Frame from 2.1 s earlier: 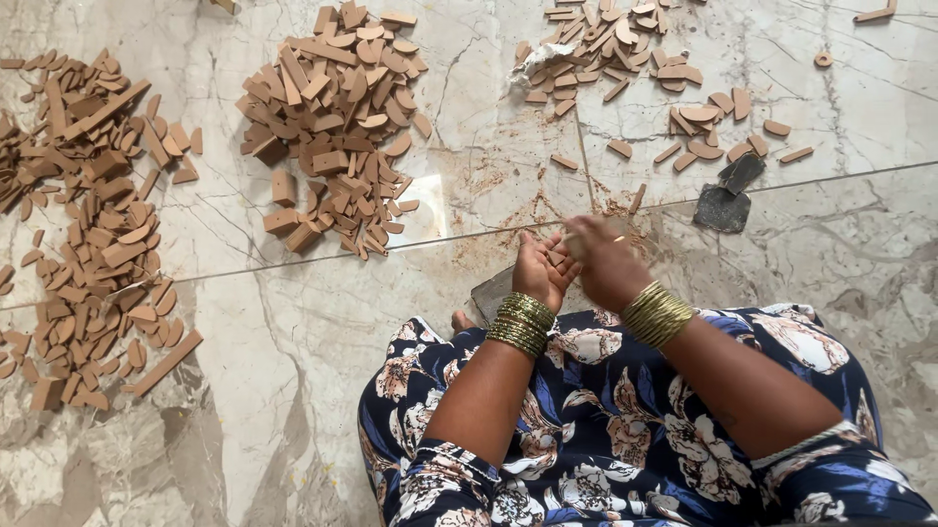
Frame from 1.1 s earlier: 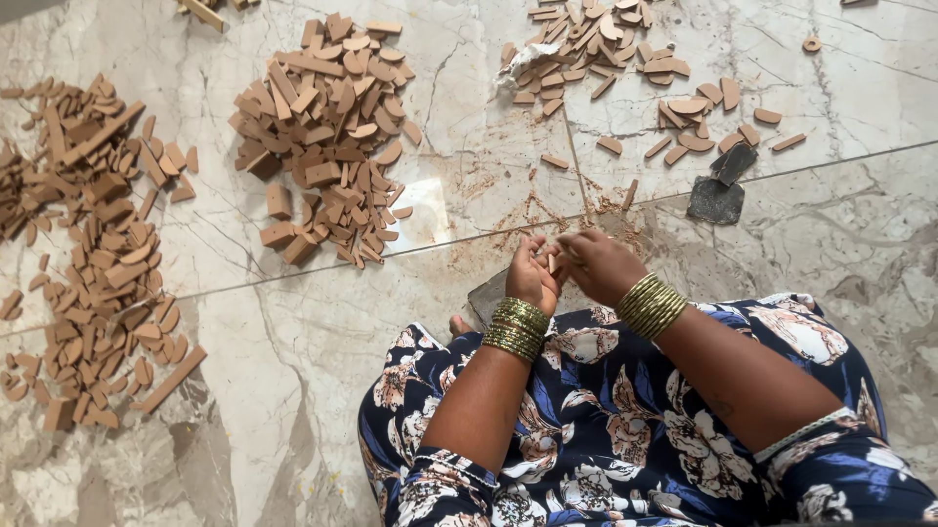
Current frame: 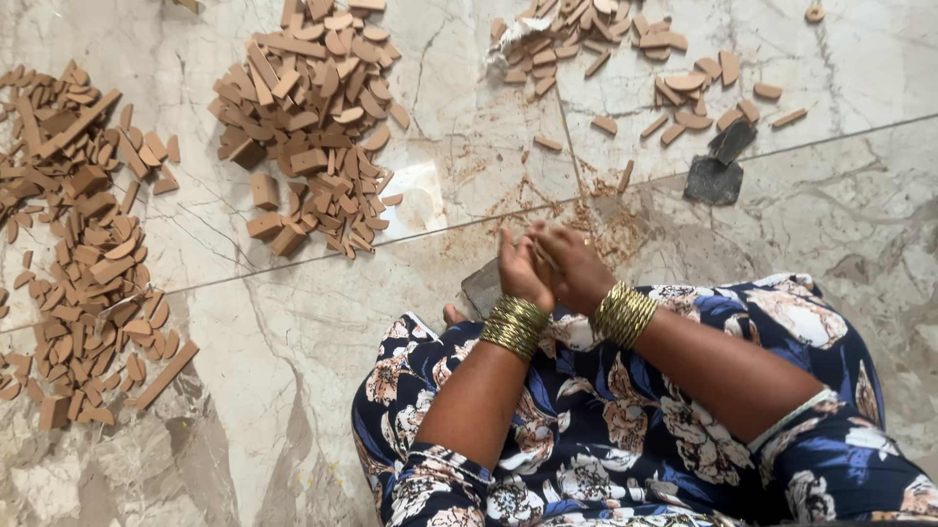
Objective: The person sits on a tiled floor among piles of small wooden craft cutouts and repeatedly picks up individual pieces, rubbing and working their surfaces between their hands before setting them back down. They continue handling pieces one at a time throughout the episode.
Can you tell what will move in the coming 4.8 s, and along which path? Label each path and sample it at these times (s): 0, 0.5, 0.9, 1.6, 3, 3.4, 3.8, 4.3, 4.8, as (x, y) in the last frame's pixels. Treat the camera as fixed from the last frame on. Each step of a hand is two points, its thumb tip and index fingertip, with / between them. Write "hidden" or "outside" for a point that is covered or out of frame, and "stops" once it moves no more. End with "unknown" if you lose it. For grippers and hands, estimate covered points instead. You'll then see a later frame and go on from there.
folded sandpaper piece: (545, 258) (569, 245) (589, 235) hidden hidden (546, 239) hidden hidden hidden
left hand: (501, 226)/(545, 223) (500, 218)/(531, 207) (524, 219)/(562, 216) (534, 235)/(561, 223) (545, 232)/(551, 252) (546, 233)/(559, 248) (544, 233)/(556, 240) (536, 233)/(544, 247) (552, 240)/(563, 250)
right hand: (539, 258)/(530, 233) (584, 300)/(589, 283) (570, 261)/(570, 235) (547, 235)/(541, 219) (563, 208)/(550, 208) (546, 230)/(537, 223) (560, 211)/(554, 203) (548, 221)/(532, 207) (560, 206)/(541, 200)

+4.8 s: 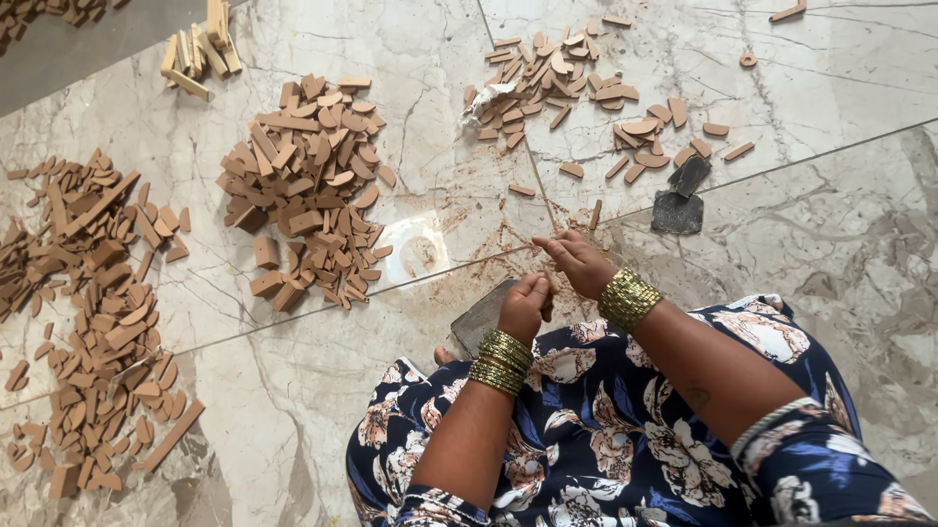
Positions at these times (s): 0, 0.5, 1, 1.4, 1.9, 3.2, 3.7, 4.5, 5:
folded sandpaper piece: hidden hidden hidden hidden hidden hidden (491, 227) (601, 219) (601, 249)
small wooden cutout: hidden hidden hidden (517, 270) hidden (539, 247) hidden hidden hidden
slim wooden cutout: (595, 215) (595, 215) (595, 215) (595, 215) (595, 215) (595, 215) (595, 215) (574, 247) (562, 265)
left hand: (541, 278)/(552, 286) (542, 279)/(543, 283) (541, 277)/(541, 274) (539, 276)/(545, 279) (525, 270)/(528, 271) (528, 241)/(527, 243) (455, 239)/(435, 239) (503, 252)/(509, 245) (577, 261)/(588, 269)
right hand: (544, 245)/(526, 241) (546, 248)/(537, 249) (547, 246)/(543, 247) (530, 264)/(516, 252) (528, 265)/(516, 247) (564, 229)/(543, 236) (498, 191)/(473, 199) (601, 225)/(602, 217) (587, 260)/(580, 254)

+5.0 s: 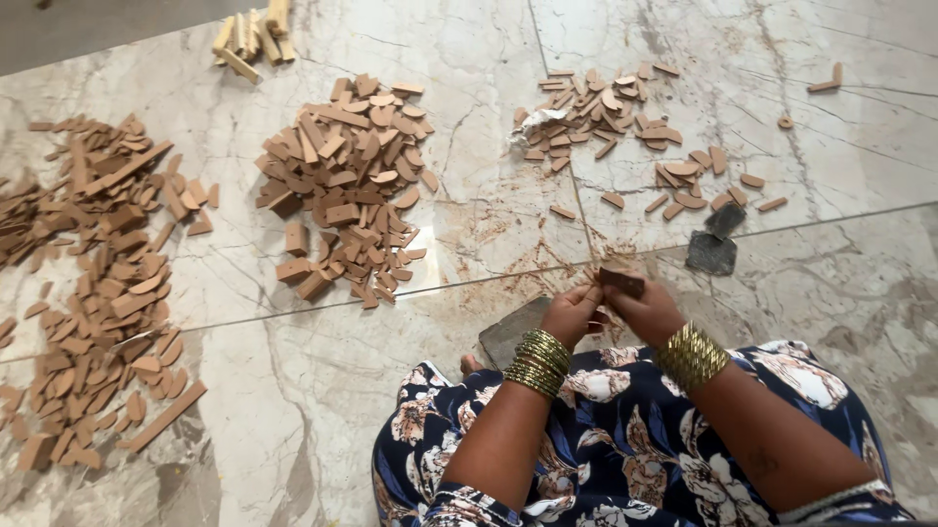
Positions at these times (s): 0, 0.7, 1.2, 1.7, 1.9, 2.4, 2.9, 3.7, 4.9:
folded sandpaper piece: (621, 281) (584, 288) hidden hidden hidden hidden hidden hidden (584, 255)
slim wooden cutout: (594, 290) (569, 284) (574, 294) hidden hidden hidden hidden hidden hidden
left hand: (597, 289)/(606, 299) (557, 288)/(568, 302) (558, 296)/(570, 313) (553, 296)/(557, 314) (558, 295)/(560, 317) (563, 297)/(565, 322) (557, 297)/(563, 317) (544, 286)/(542, 310) (566, 303)/(569, 322)
right hand: (607, 290)/(599, 283) (594, 295)/(575, 275) (588, 288)/(565, 262) (586, 298)/(560, 263) (585, 296)/(557, 261) (588, 291)/(563, 257) (581, 289)/(559, 253) (567, 283)/(549, 260) (585, 258)/(568, 247)

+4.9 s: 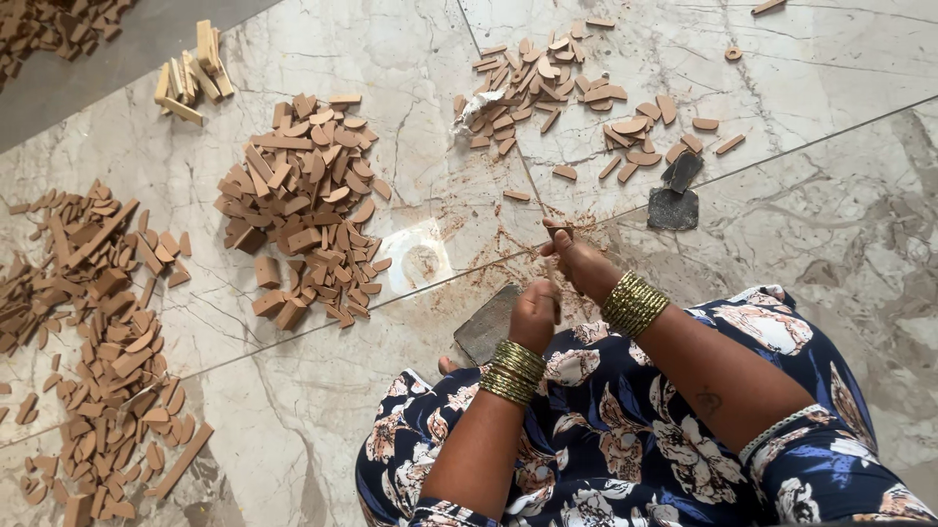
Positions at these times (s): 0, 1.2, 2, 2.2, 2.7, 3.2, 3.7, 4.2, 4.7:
folded sandpaper piece: (558, 230) (527, 277) (531, 276) (552, 264) (546, 268) (524, 278) hidden hidden hidden
left hand: (547, 281)/(555, 299) (506, 268)/(522, 273) (483, 265)/(492, 265) (482, 263)/(491, 261) (476, 264)/(492, 265) (514, 272)/(522, 281) (518, 279)/(527, 283) (507, 276)/(519, 281) (497, 259)/(503, 273)
right hand: (557, 234)/(543, 224) (523, 293)/(516, 263) (525, 297)/(520, 264) (537, 293)/(536, 260) (538, 275)/(529, 274) (531, 288)/(505, 282) (534, 291)/(500, 269) (543, 275)/(517, 250) (546, 291)/(515, 281)

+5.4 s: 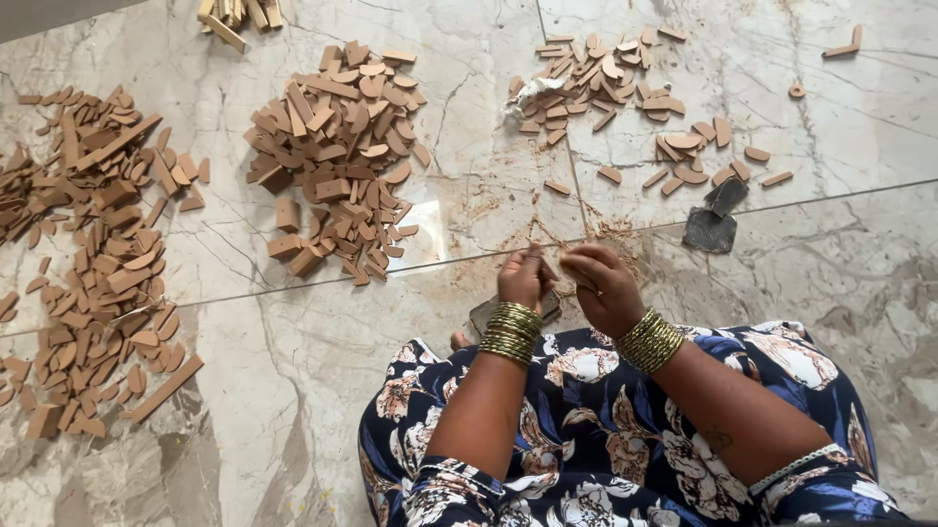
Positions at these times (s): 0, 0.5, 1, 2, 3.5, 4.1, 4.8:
folded sandpaper piece: (577, 272) (576, 248) (526, 248) hidden hidden hidden hidden
slim wooden cutout: (547, 268) (543, 229) hidden hidden hidden hidden hidden
left hand: (533, 245)/(539, 258) (509, 227)/(525, 226) (469, 209)/(482, 202) (538, 251)/(541, 249) (542, 250)/(574, 250) (536, 258)/(572, 248) (510, 265)/(547, 249)
right hand: (579, 281)/(561, 270) (567, 269)/(559, 233) (532, 261)/(518, 230) (639, 210)/(632, 208) (571, 291)/(560, 267) (573, 282)/(559, 260) (556, 307)/(551, 268)

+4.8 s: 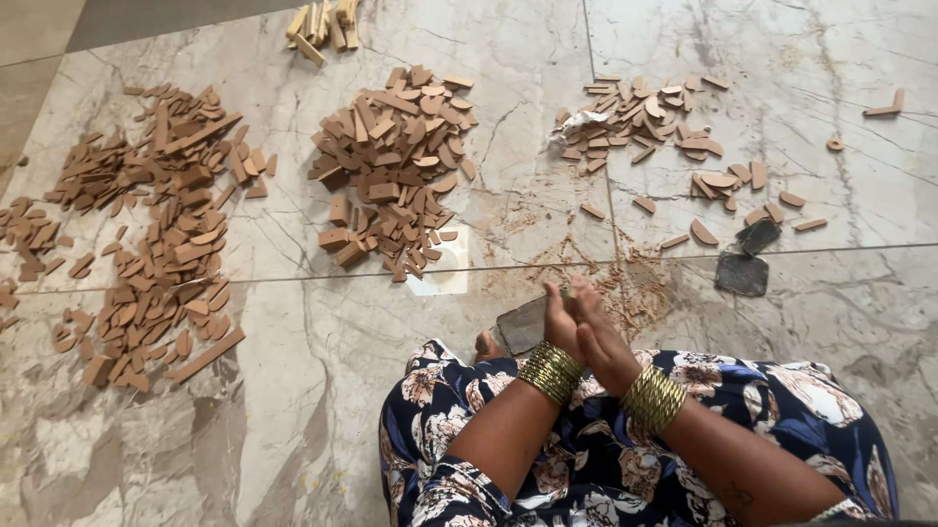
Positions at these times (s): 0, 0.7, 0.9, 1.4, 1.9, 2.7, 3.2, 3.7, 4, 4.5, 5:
folded sandpaper piece: hidden (607, 281) (599, 281) (583, 293) (578, 291) (571, 295) (581, 289) (592, 283) (562, 305) (581, 305) hidden
left hand: (537, 283)/(574, 273) (594, 297)/(612, 293) (603, 297)/(609, 299) (599, 305)/(609, 310) (594, 306)/(598, 315) (578, 305)/(585, 314) (547, 289)/(558, 294) (553, 283)/(557, 283) (550, 288)/(556, 282) (565, 290)/(569, 284) (571, 300)/(578, 303)
right hand: (579, 326)/(577, 290) (603, 297)/(603, 272) (610, 297)/(599, 275) (597, 297)/(577, 289) (590, 296)/(572, 285) (589, 304)/(574, 292) (568, 330)/(565, 302) (592, 305)/(593, 274) (577, 342)/(566, 299) (581, 318)/(584, 279) (590, 318)/(577, 280)

